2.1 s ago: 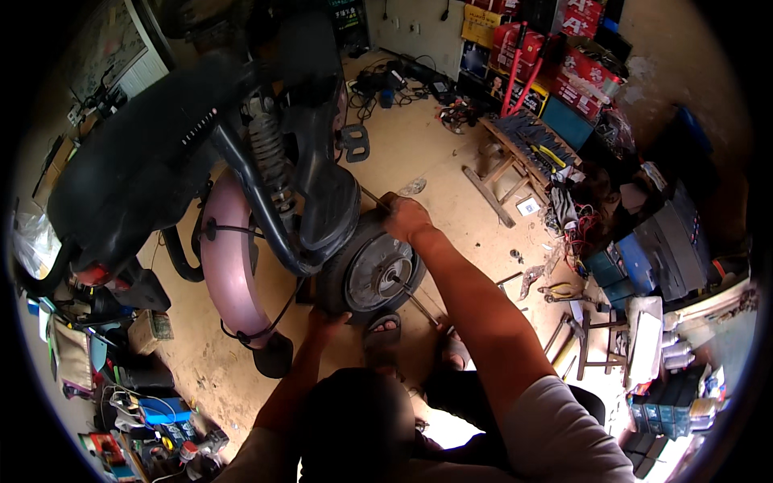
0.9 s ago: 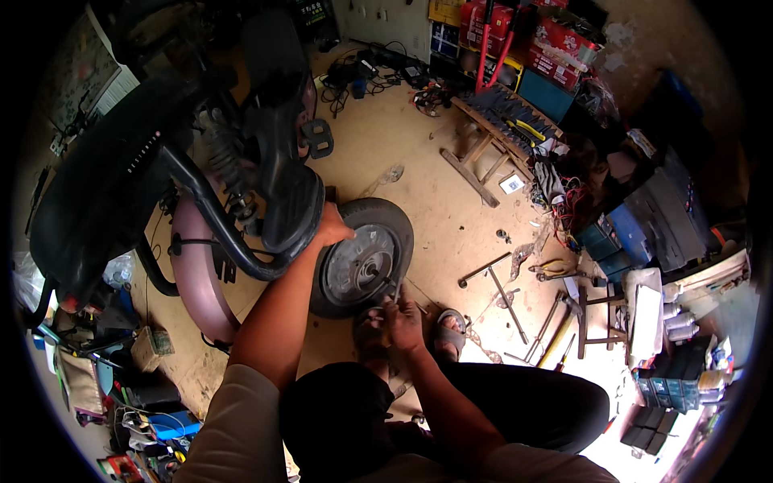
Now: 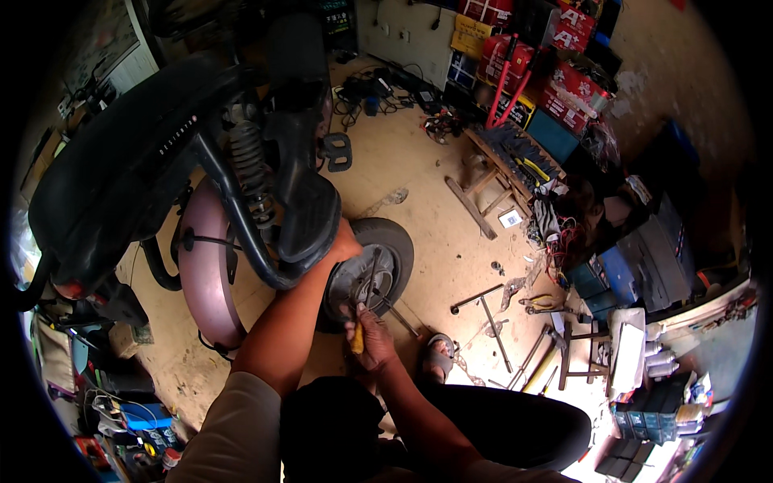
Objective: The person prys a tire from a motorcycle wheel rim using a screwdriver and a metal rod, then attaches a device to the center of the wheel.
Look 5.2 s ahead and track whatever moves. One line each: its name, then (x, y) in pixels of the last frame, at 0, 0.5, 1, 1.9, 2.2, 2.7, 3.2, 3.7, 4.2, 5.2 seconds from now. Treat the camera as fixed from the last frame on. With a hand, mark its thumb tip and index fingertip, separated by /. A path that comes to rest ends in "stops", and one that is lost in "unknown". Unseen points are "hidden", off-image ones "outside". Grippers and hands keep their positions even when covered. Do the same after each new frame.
scooter wheel with black tire: (364, 275) (369, 274) (371, 273) (371, 278) (365, 282) (372, 290) (367, 295) (363, 290) (370, 290) (360, 285)
long screwdriver with yellow handle: (364, 304) (372, 292) (367, 289) (425, 278) (431, 262) (439, 260) (435, 276) (428, 273) (441, 280) (436, 281)
left hand: (356, 249)/(341, 238) (355, 249)/(345, 236) (360, 248)/(348, 239) (366, 256)/(349, 239) (369, 271)/(349, 249) (367, 291)/(355, 271) (352, 298)/(344, 280) (345, 300)/(318, 282) (358, 312)/(331, 289) (336, 321)/(302, 301)
right hand: (362, 306)/(356, 303) (362, 301)/(363, 297) (353, 299)/(352, 303) (426, 298)/(430, 296) (448, 271)/(452, 272) (465, 256)/(468, 258) (462, 279)/(463, 280) (452, 278)/(454, 277) (468, 286)/(469, 286) (459, 297)/(460, 291)

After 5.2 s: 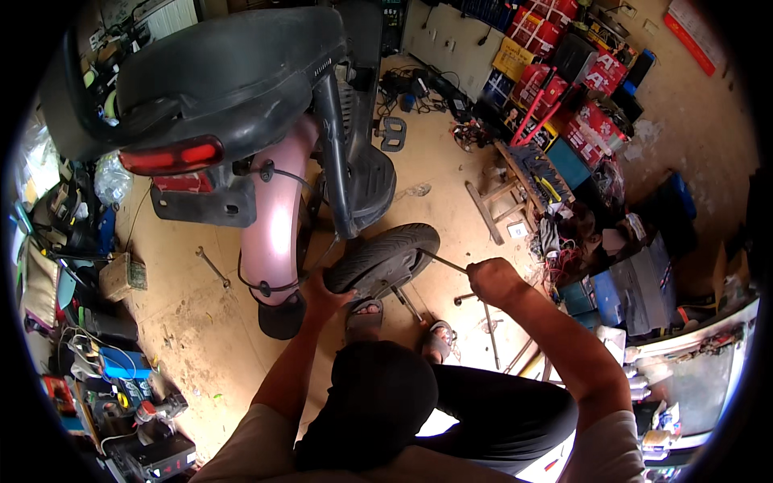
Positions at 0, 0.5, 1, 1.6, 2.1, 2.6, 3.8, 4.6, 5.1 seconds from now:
scooter wheel with black tire: (382, 262) (380, 264) (381, 264) (394, 262) (385, 262) (392, 263) (400, 251) stops
long screwdriver with yellow handle: (457, 267) (455, 268) (449, 270) (443, 266) (443, 271) (385, 302) (382, 294) (410, 290) (430, 289)
left hand: (353, 293)/(323, 268) (338, 297)/(325, 275) (345, 303)/(332, 276) (399, 258)/(385, 239) (405, 249)/(389, 236) (408, 242)/(391, 226) (422, 226)/(409, 209) (414, 222)/(408, 212) (413, 225)/(407, 216)
right hand: (475, 284)/(476, 279) (475, 284)/(477, 278) (469, 290)/(471, 282) (467, 278)/(468, 277) (443, 289)/(444, 288) (380, 308)/(384, 301) (382, 290)/(388, 284) (411, 295)/(413, 296) (439, 298)/(440, 289)

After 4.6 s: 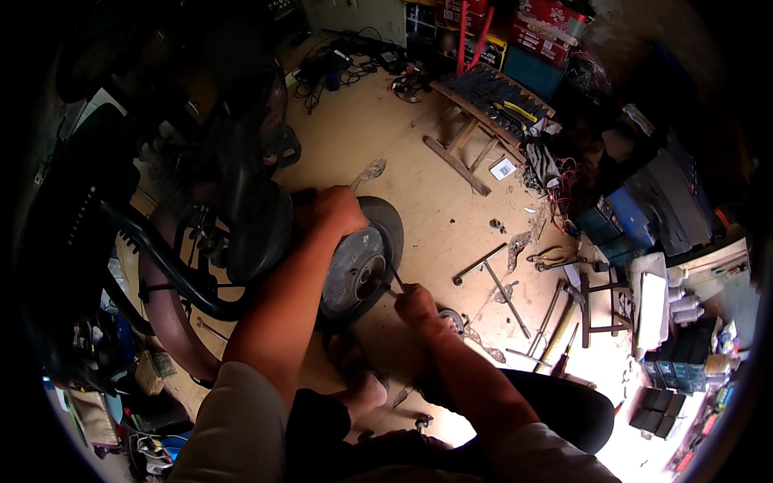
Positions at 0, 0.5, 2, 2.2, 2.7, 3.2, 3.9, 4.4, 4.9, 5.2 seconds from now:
long screwdriver with yellow handle: (400, 285) (419, 273) (421, 274) (421, 274) (421, 279) (413, 277) stops
long metal rod with worn orange handle: (394, 293) (394, 293) (394, 293) (394, 293) (394, 293) (412, 296) (381, 312) (392, 326) (394, 348) (394, 348)
left hand: (361, 222)/(351, 212) (361, 226)/(351, 217) (358, 226)/(347, 217) (359, 224)/(350, 214) (359, 226)/(351, 213) (357, 222)/(350, 209) (356, 212)/(340, 195) (350, 207)/(334, 192) (363, 205)/(345, 187) (362, 205)/(345, 189)
right hand: (399, 294)/(404, 292) (434, 283)/(433, 272) (430, 288)/(434, 271) (433, 286)/(448, 276) (437, 291)/(444, 285) (430, 299)/(433, 286) (385, 324)/(387, 323) (389, 336)/(393, 331) (367, 303)/(349, 292) (366, 299)/(346, 288)

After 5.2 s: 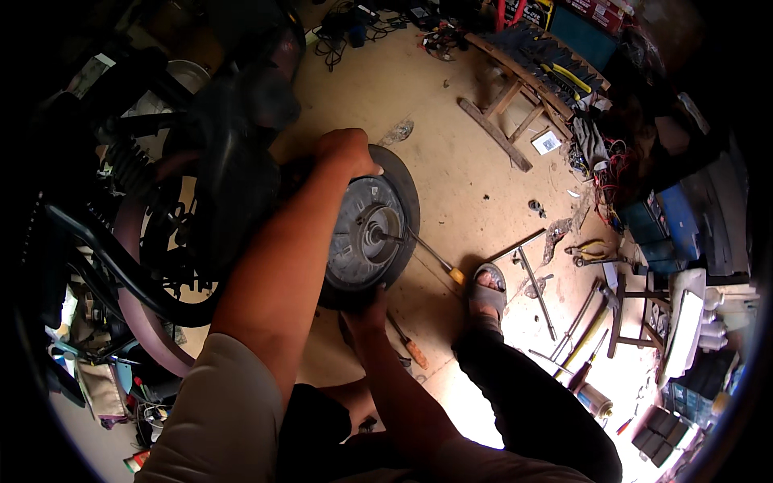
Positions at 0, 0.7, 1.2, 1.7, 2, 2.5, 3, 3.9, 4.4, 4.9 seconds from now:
scooter wheel with black tire: (365, 228) (364, 228) (362, 228) (373, 230) (352, 226) (357, 210) (357, 213) (377, 204) (363, 209) (355, 214)
long metal rod with worn orange handle: (405, 339) (405, 339) (389, 323) (419, 315) (448, 303) (467, 289) (447, 250) (454, 244) (457, 245) (403, 247)
left hand: (375, 173)/(356, 153) (377, 174)/(357, 153) (375, 177)/(356, 160) (365, 179)/(353, 156) (387, 215)/(365, 186) (331, 249)/(294, 252) (332, 247)/(309, 233) (345, 256)/(326, 249) (333, 241)/(310, 230) (320, 238)/(315, 232)
right hand: (379, 279)/(358, 265) (373, 281)/(351, 271) (399, 323)/(405, 319) (410, 343)/(416, 343) (425, 327)/(431, 327) (450, 305)/(453, 296) (449, 275)/(450, 271) (444, 274)/(450, 272) (445, 271)/(449, 268) (404, 275)/(411, 266)

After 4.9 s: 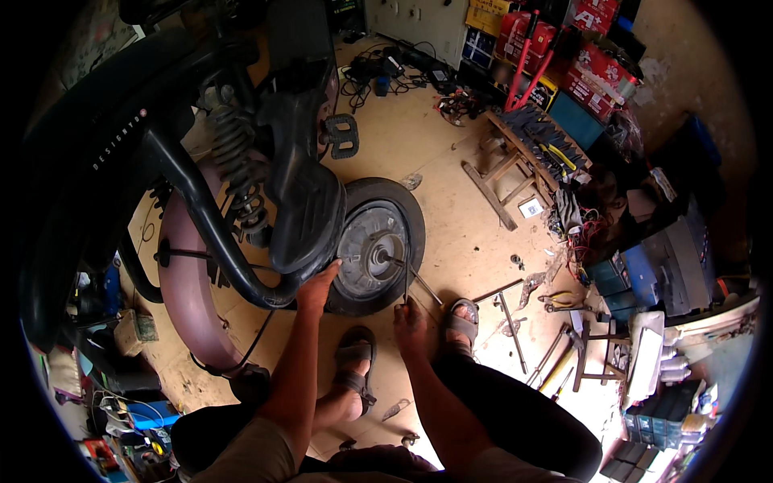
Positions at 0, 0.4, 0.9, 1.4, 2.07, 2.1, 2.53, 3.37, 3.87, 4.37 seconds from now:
scooter wheel with black tire: (372, 246) (370, 246) (368, 246) (378, 245) (372, 248) (372, 247) (377, 251) (366, 245) (371, 253) (355, 251)
long screwdriver with yellow handle: (428, 290) (428, 290) (428, 290) (428, 290) (428, 290) (428, 290) (428, 290) (428, 290) (428, 290) (445, 289)
long metal rod with worn orange handle: (406, 280) (405, 274) (398, 277) (408, 273) (453, 245) (456, 238) (457, 248) (477, 378) (435, 298) (445, 292)
left hand: (341, 261)/(332, 256) (337, 259)/(323, 252) (334, 256)/(317, 249) (340, 258)/(321, 247) (330, 266)/(309, 252) (326, 265)/(309, 252) (323, 271)/(307, 258) (331, 270)/(300, 264) (333, 282)/(299, 272) (318, 280)/(297, 269)
right hand: (399, 307)/(405, 300) (398, 301)/(409, 289) (389, 293)/(400, 280) (389, 287)/(401, 275) (470, 258)/(469, 247) (472, 251)/(472, 242) (471, 257)/(474, 258) (487, 428)/(484, 419) (444, 315)/(446, 299) (449, 293)/(450, 288)

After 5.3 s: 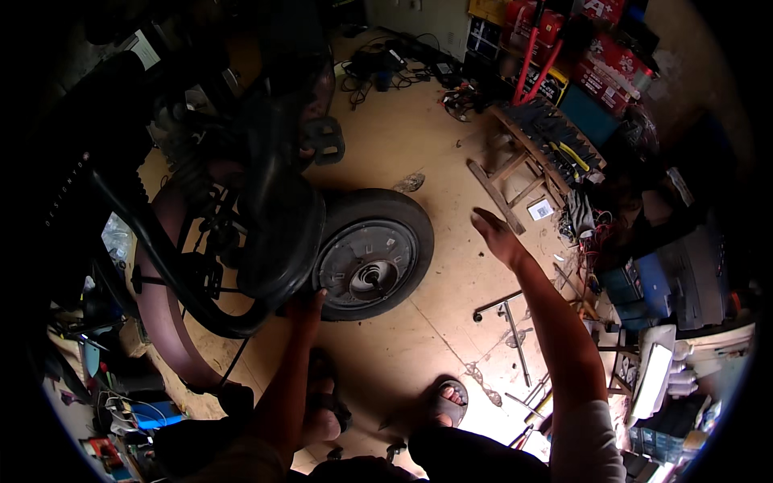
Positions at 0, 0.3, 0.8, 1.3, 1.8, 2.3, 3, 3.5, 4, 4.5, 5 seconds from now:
scooter wheel with black tire: (367, 256) (379, 261) (395, 322) (405, 306) (410, 276) stops
long screwdriver with yellow handle: (550, 310) (581, 313) (581, 313) (581, 313) (581, 313) (581, 313) (581, 313) (581, 313) (581, 313) (581, 313) hidden
long metal rod with worn orange handle: (554, 295) (586, 292) stops
left hand: (325, 293)/(291, 276) (332, 298)/(305, 278) (308, 339)/(320, 326) (334, 322)/(344, 319) (350, 288)/(349, 278) (406, 302)/(382, 259) (415, 299)/(392, 255) (337, 304)/(331, 291) (371, 287)/(368, 277) (359, 355)/(358, 335) (446, 455)/(449, 425)
right hand: (461, 209)/(461, 200) (429, 199)/(422, 210) (451, 278)/(447, 281) (466, 290)/(467, 266) (471, 263)/(472, 243) (607, 238)/(603, 230) (470, 258)/(465, 259) (470, 373)/(473, 368) (467, 406)/(474, 399) (463, 423)/(470, 415) (482, 462)/(483, 455)

